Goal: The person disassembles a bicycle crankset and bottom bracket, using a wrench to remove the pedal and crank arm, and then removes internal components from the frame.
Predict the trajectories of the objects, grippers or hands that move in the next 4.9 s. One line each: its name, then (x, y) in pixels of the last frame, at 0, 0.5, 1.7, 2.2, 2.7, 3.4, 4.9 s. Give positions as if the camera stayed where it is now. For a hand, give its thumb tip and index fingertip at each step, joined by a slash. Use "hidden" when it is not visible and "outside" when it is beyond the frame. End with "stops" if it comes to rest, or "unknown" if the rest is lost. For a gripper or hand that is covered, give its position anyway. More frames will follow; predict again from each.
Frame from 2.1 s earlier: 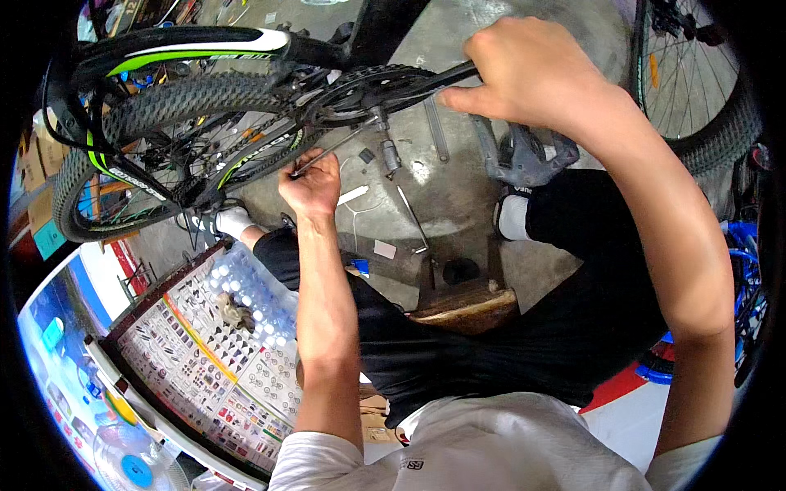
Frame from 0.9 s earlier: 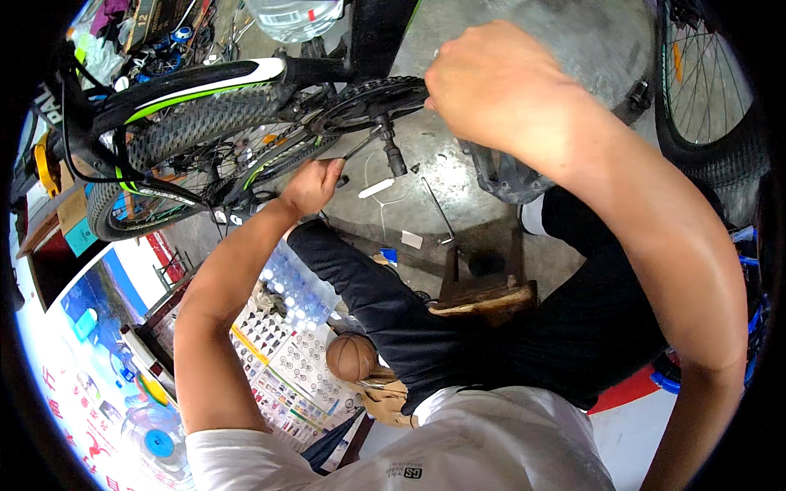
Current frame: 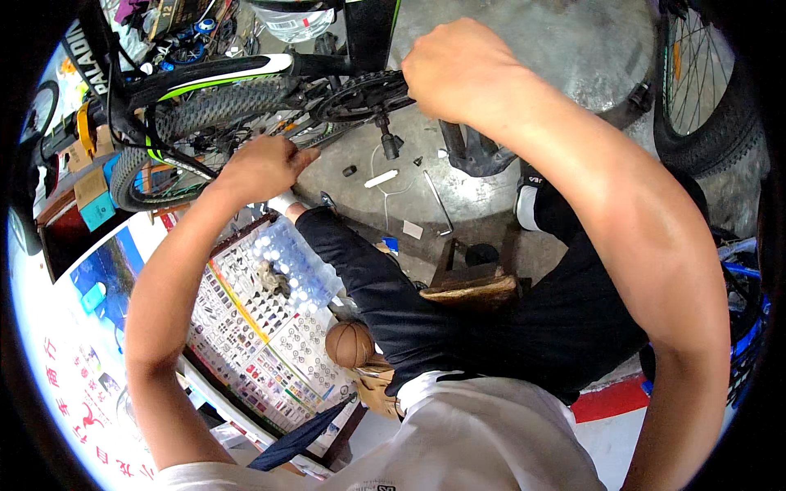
silver combination wrench: (332, 139) (315, 144) (319, 117) (334, 123) (341, 117) (353, 105) hidden
black crank arm with gray pedal: (473, 145) (479, 135) (482, 151) (475, 134) (463, 129) (480, 124) (470, 112)
left hand: (308, 156)/(279, 170) (249, 132)/(276, 136) (267, 110)/(268, 146) (351, 76)/(336, 118) (358, 115)/(364, 117) (347, 195)/(397, 81) (473, 18)/(483, 53)
right hand: (435, 87)/(441, 86) (442, 86)/(447, 80) (436, 107)/(437, 91) (418, 94)/(426, 58) (433, 65)/(440, 76) (484, 35)/(416, 61) (518, 66)/(464, 64)

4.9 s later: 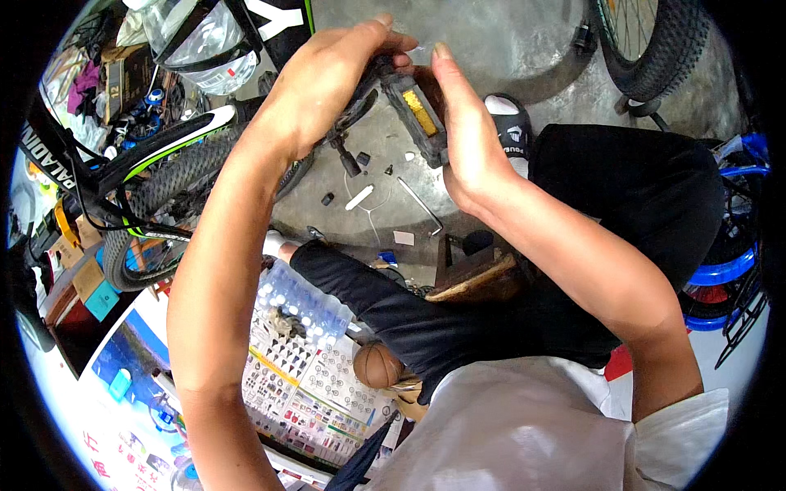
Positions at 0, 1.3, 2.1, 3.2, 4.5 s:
silver combination wrench: hidden hidden hidden (267, 209) (304, 142)
black crank arm with gray pedal: (413, 110) (417, 116) (398, 126) (402, 133) (413, 127)
left hand: (383, 20)/(408, 50) (400, 35)/(420, 57) (317, 36)/(346, 30) (221, 217)/(233, 210) (341, 66)/(375, 45)
right hand: (444, 51)/(394, 67) (449, 59)/(427, 61) (436, 45)/(433, 44) (379, 130)/(395, 62) (393, 115)/(388, 111)

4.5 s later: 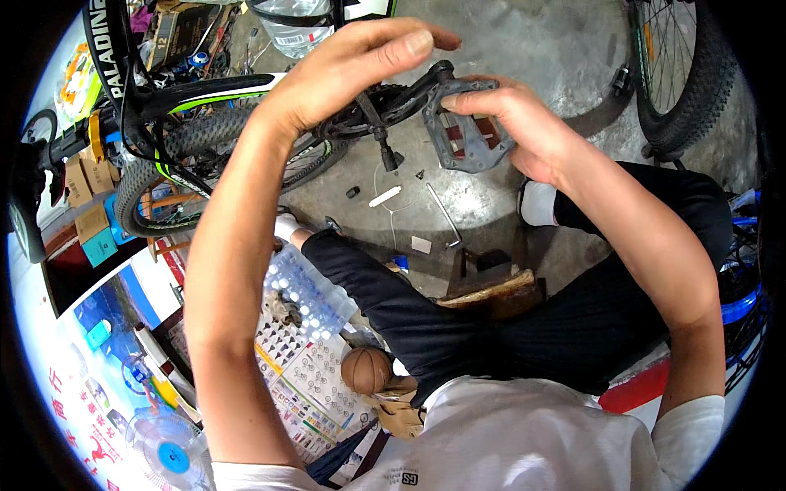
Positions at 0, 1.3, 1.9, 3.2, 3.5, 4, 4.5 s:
silver combination wrench: (367, 107) hidden hidden hidden hidden (324, 123) (377, 104)
black crank arm with gray pedal: (464, 123) (464, 126) (472, 118) (472, 109) stops
left hand: (428, 40)/(446, 39) (459, 36)/(469, 61) (479, 27)/(475, 51) (452, 16)/(437, 14) (425, 45)/(419, 36) (200, 59)/(267, 64) (358, 2)/(411, 36)
right hand: (451, 105)/(443, 103) (449, 108)/(451, 105) (461, 96)/(481, 74) (450, 91)/(466, 75) (452, 87)/(469, 65) stops

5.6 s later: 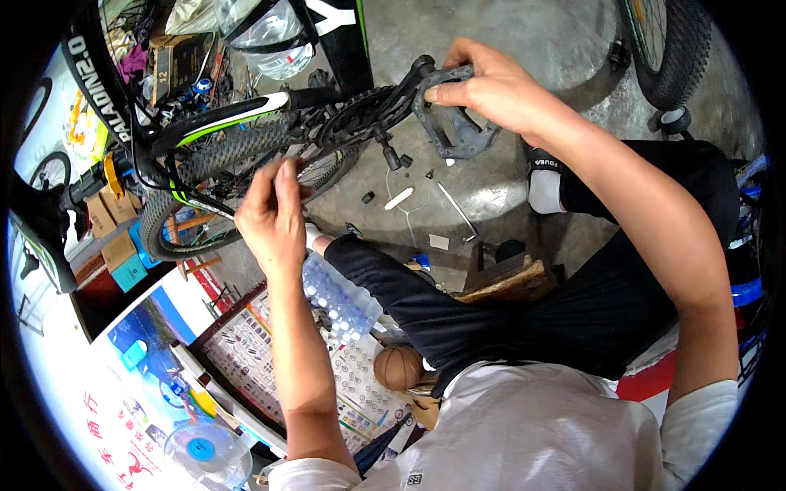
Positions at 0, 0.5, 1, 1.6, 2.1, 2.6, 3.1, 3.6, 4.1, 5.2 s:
silver combination wrench: (327, 151) (413, 191) (422, 157) (433, 110) (431, 104) (422, 98) (433, 96) (440, 101) (434, 103) (449, 112)
metal crank puller tool: (389, 152) (389, 152) (389, 152) (389, 152) (381, 142) (386, 137) (381, 134) (385, 134) (377, 136) (369, 144)
left hand: (286, 167)/(292, 165) (425, 215)/(436, 216) (536, 231)/(529, 216) (396, 166)/(393, 160) (407, 124)/(411, 127) (422, 122)/(405, 126) (411, 122)/(409, 123) (408, 128)/(402, 128) stops
right hand: (432, 98)/(446, 68) (496, 88)/(491, 104) (493, 133)/(491, 123) (469, 105)/(464, 95) (484, 89)/(475, 84) (440, 88)/(453, 73) (472, 92)/(480, 82) (462, 98)/(479, 83) (466, 88)/(480, 76) (461, 113)/(473, 105)

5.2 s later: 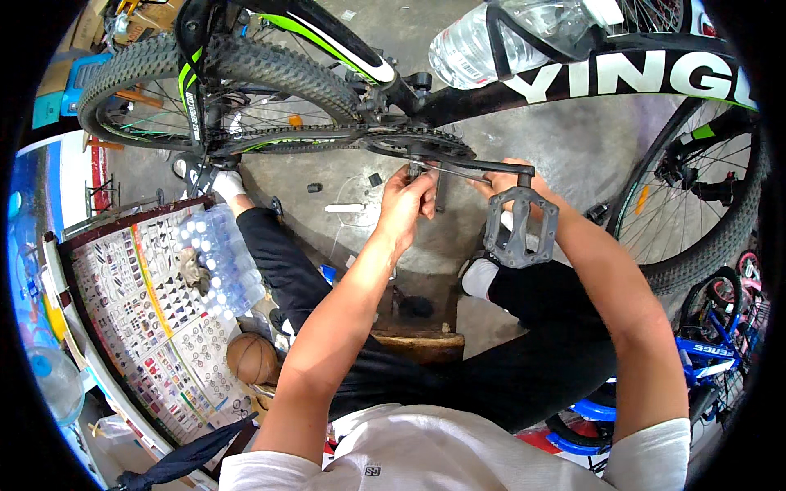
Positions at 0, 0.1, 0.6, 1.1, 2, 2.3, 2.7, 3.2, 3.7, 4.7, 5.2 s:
silver combination wrench: (462, 176) (460, 175) (460, 172) (455, 176) (449, 178) (449, 167) (449, 189) (446, 254) (366, 165) (360, 162) (347, 161)
black crank arm with gray pedal: (521, 221) (521, 221) (521, 221) (521, 221) (521, 221) (521, 221) (521, 221) (521, 221) (520, 219) (494, 220) (483, 224)
metal crank puller tool: (415, 171) (414, 171) (417, 168) (417, 168) (420, 171) (419, 175) (422, 185) stops
left hand: (433, 174)/(432, 168) (436, 176)/(434, 172) (438, 182)/(432, 174) (441, 187)/(432, 179) (436, 187)/(428, 177) (436, 181)/(417, 165) (423, 197)/(404, 181) (428, 256)/(435, 225) (352, 183)/(347, 176) (344, 166)/(303, 184) (333, 165)/(286, 183)
right hand: (474, 186)/(483, 184) (475, 182)/(485, 180) (479, 176)/(485, 162) (467, 179)/(468, 129) (448, 172)/(445, 134) (451, 172)/(453, 154) (562, 192)/(567, 191) (479, 299)/(481, 252) (487, 147)/(515, 142) (482, 169)/(479, 161) (475, 168)/(463, 162)

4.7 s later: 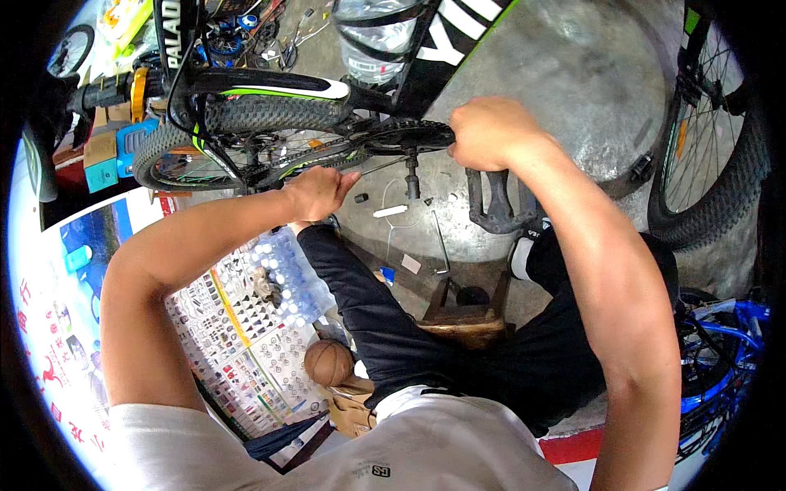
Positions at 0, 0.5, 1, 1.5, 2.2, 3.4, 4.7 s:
silver combination wrench: (375, 168) (364, 171) (375, 164) (377, 154) (416, 242) (421, 222) (421, 222)
black crank arm with gray pedal: (500, 194) (484, 200) (511, 192) (537, 160) (560, 150) stops
metal crank puller tool: (413, 179) (413, 179) (413, 179) (413, 179) (413, 179) (456, 134) (447, 150)
left hand: (358, 175)/(331, 197) (351, 176)/(317, 199) (363, 167)/(324, 189) (358, 175)/(342, 177) (427, 251)/(433, 252) (471, 281)/(468, 277) (466, 283)/(462, 283)
right hand: (469, 146)/(471, 139) (463, 147)/(455, 144) (479, 145)/(474, 139) (491, 133)/(496, 113) (422, 194)/(412, 160) (452, 150)/(454, 157) (465, 149)/(439, 162)

